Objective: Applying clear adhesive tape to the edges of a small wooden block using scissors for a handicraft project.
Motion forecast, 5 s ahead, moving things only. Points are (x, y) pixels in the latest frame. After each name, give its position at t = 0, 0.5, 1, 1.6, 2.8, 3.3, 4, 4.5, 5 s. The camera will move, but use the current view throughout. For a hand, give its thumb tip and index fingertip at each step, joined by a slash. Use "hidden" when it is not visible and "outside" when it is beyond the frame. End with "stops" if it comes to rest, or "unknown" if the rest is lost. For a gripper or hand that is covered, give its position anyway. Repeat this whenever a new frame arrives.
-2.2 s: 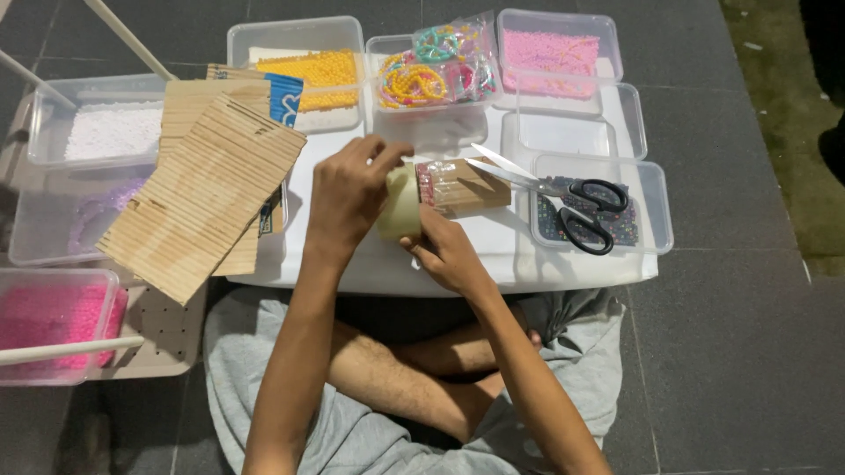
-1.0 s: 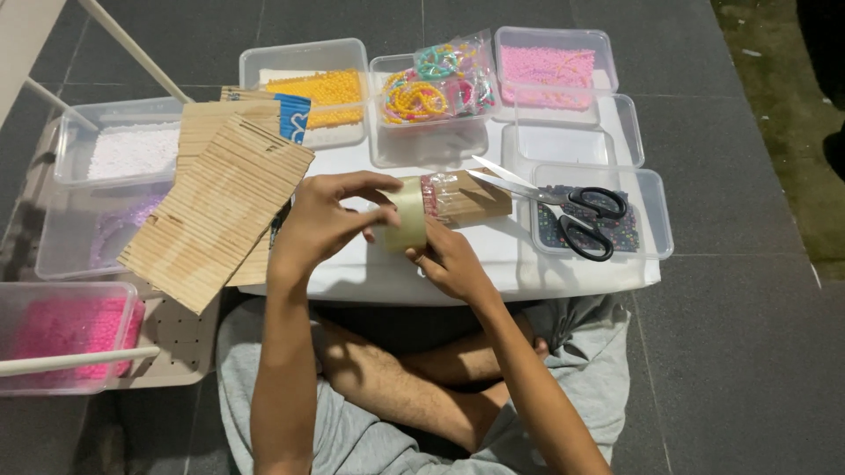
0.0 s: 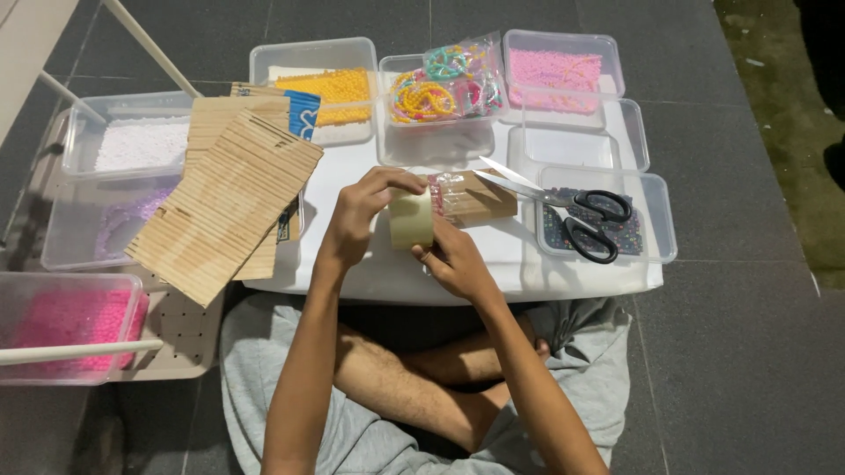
black-handled scissors: (558, 201) (558, 201) (558, 201) (558, 201) (557, 196) (556, 194) (532, 216) (517, 210) (512, 198)
left hand: (387, 188)/(423, 192) (415, 184)/(387, 137) (401, 164)/(405, 131) (421, 176)/(421, 174) (407, 183)/(423, 151) (414, 185)/(431, 160) (431, 192)/(433, 168) (428, 202)/(439, 177) (389, 164)/(386, 135)
right hand: (409, 249)/(410, 231) (409, 247)/(410, 231) (408, 257)/(409, 242) (411, 251)/(409, 230) (560, 245)/(579, 215) (574, 233)/(582, 221) (557, 284)/(564, 202) (538, 268)/(543, 199) (543, 228)/(548, 192)

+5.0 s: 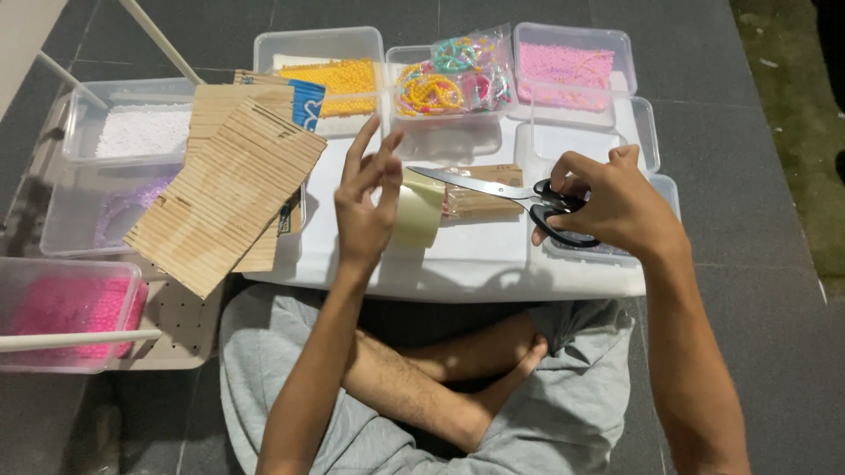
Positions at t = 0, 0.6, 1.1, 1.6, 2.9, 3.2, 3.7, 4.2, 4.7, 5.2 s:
roll of clear tape: (417, 211) (411, 173) (369, 163) (356, 169) (362, 176) stops
black-handled scissors: (523, 197) (546, 206) (587, 199) (589, 197) (580, 198) stops
left hand: (400, 158)/(398, 128) (442, 222)/(402, 144) (401, 200)/(352, 128) (400, 216)/(427, 161) (458, 206)/(464, 201) (444, 202)/(460, 197) (464, 207)/(458, 198) (459, 197)/(458, 197) (452, 195)/(450, 195) (452, 198)/(453, 202)
right hand: (554, 228)/(560, 191) (568, 249)/(584, 206) (571, 255)/(612, 197) (585, 230)/(611, 204) (463, 195)/(468, 196) (456, 207)/(460, 206) (471, 201)/(473, 207) (457, 204)/(466, 208) (451, 200)/(472, 189) (454, 199)/(458, 190)

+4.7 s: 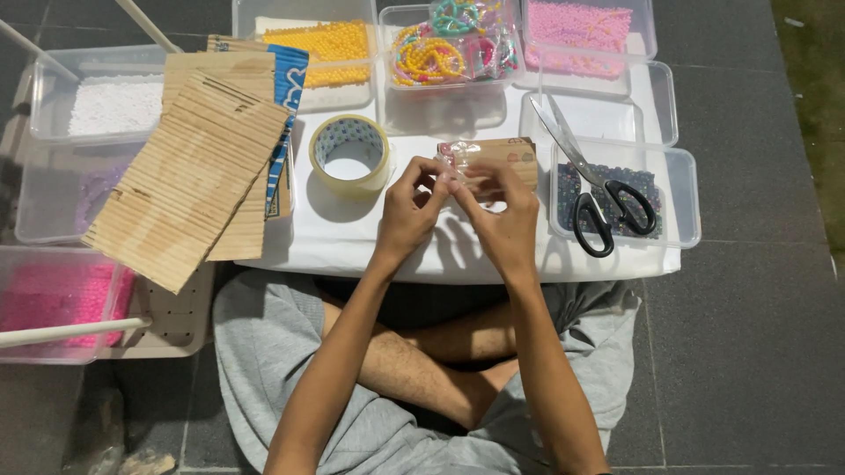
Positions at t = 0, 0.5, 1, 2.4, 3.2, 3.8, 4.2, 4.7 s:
left hand: (449, 177)/(446, 177) (448, 181)/(449, 184) (447, 180)/(446, 187) (440, 175)/(439, 175) (445, 170)/(437, 187) (436, 177)/(436, 185) (441, 176)/(438, 189) (438, 160)/(438, 194)
right hand: (447, 183)/(469, 171) (450, 182)/(454, 172) (469, 171)/(463, 177) (448, 164)/(457, 162) (451, 159)/(456, 159) (448, 159)/(477, 156) (447, 165)/(440, 151) (446, 186)/(444, 164)

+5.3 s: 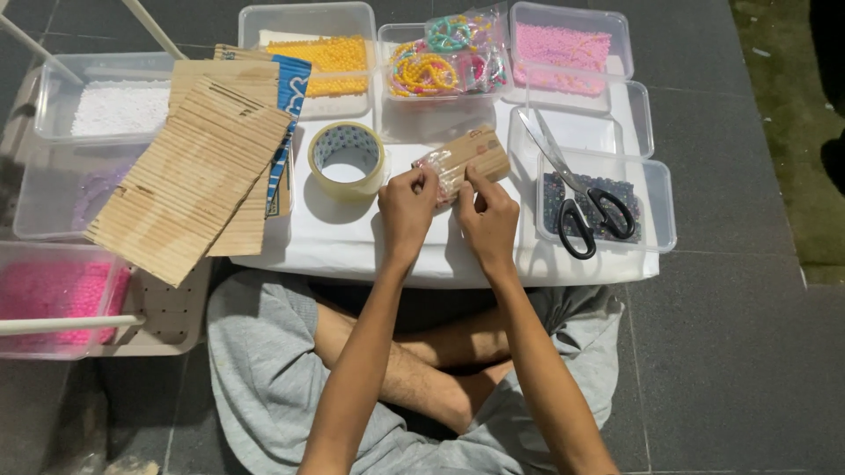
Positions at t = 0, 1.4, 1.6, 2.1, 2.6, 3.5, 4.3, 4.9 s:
roll of clear tape: (346, 161) (381, 152) (401, 158) (397, 171) (391, 169) (393, 171) (388, 177) (378, 186)
left hand: (429, 169)/(432, 198) (387, 152)/(377, 149) (416, 168)/(398, 165) (398, 157)/(397, 139) (394, 161)/(388, 133) (395, 163)/(388, 129) (387, 149)/(373, 161) (366, 91)/(367, 95)
right hand: (465, 186)/(466, 168) (423, 199)/(431, 172) (402, 199)/(416, 178) (403, 208)/(414, 202) (398, 214)/(403, 198) (400, 213)/(405, 193) (388, 212)/(400, 215) (387, 225)/(391, 218)

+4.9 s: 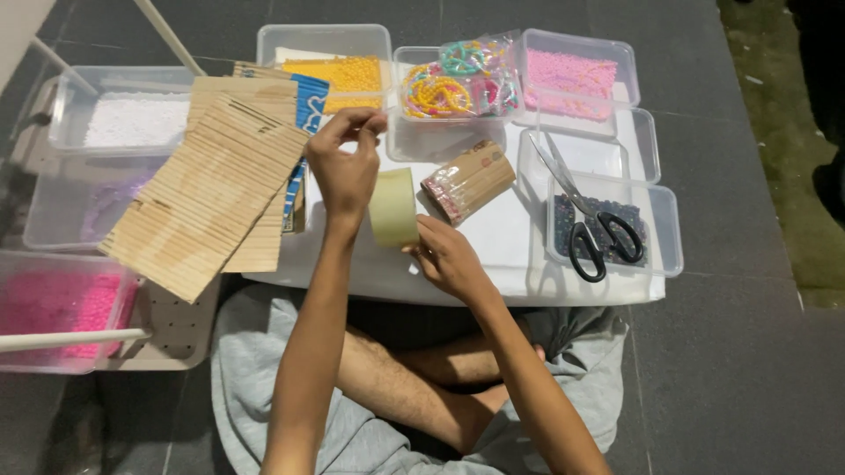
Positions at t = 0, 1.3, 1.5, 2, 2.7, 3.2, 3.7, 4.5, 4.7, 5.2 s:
roll of clear tape: (392, 207) (404, 206) (403, 209) (406, 209) (409, 201) (409, 217) (410, 206) (428, 226) (428, 223) (427, 209)
black-handled scissors: (581, 206) (581, 206) (581, 206) (588, 206) (547, 205) (433, 160) (466, 148) (509, 161) (529, 177) (540, 198)
left hand: (384, 114)/(385, 118) (405, 153)/(422, 145) (408, 148)/(425, 141) (414, 145)/(431, 134) (418, 143)/(429, 132) (418, 151)/(419, 143) (416, 161)/(417, 154) (459, 199)/(463, 183) (437, 176)/(439, 162) (441, 172)/(442, 162)
right hand: (401, 245)/(403, 238) (399, 248)/(415, 253) (428, 259)/(428, 240) (577, 249)/(613, 215) (526, 243)/(550, 198) (412, 180)/(440, 154) (431, 174)/(453, 147) (478, 219)/(511, 162) (502, 237)/(528, 174) (549, 266)/(548, 189)

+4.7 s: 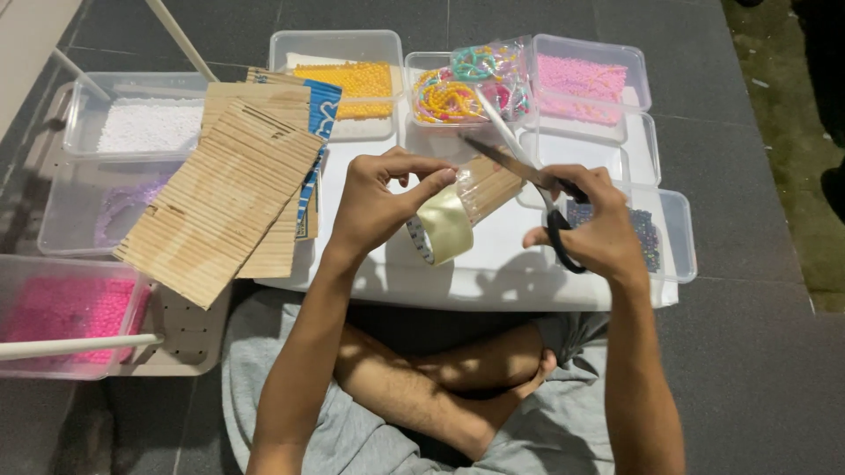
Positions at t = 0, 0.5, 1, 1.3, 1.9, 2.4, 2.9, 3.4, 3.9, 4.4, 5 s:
roll of clear tape: (440, 227) (440, 213) (438, 218) (433, 213) (435, 220) (400, 184) (390, 182) (382, 193) stops
black-handled scissors: (540, 182) (551, 203) (531, 197) (520, 193) (509, 189) (533, 177) (595, 212) stops
left hand: (449, 180)/(451, 166) (453, 176)/(454, 166) (448, 180)/(452, 169) (445, 162)/(445, 151) (439, 158)/(442, 154) (336, 112)/(387, 107) (371, 167)/(393, 188) (385, 183)/(388, 205) (441, 232)/(418, 220) (483, 243)/(449, 235) (476, 205)/(462, 163)
right hand: (511, 242)/(538, 179) (559, 271)/(558, 194) (525, 249)/(530, 181) (532, 223)/(523, 180) (497, 251)/(519, 185) (510, 237)/(541, 174) (574, 245)/(602, 211) (585, 243)/(610, 209) (574, 225)/(575, 226) (482, 238)/(482, 229) (541, 206)/(541, 198)

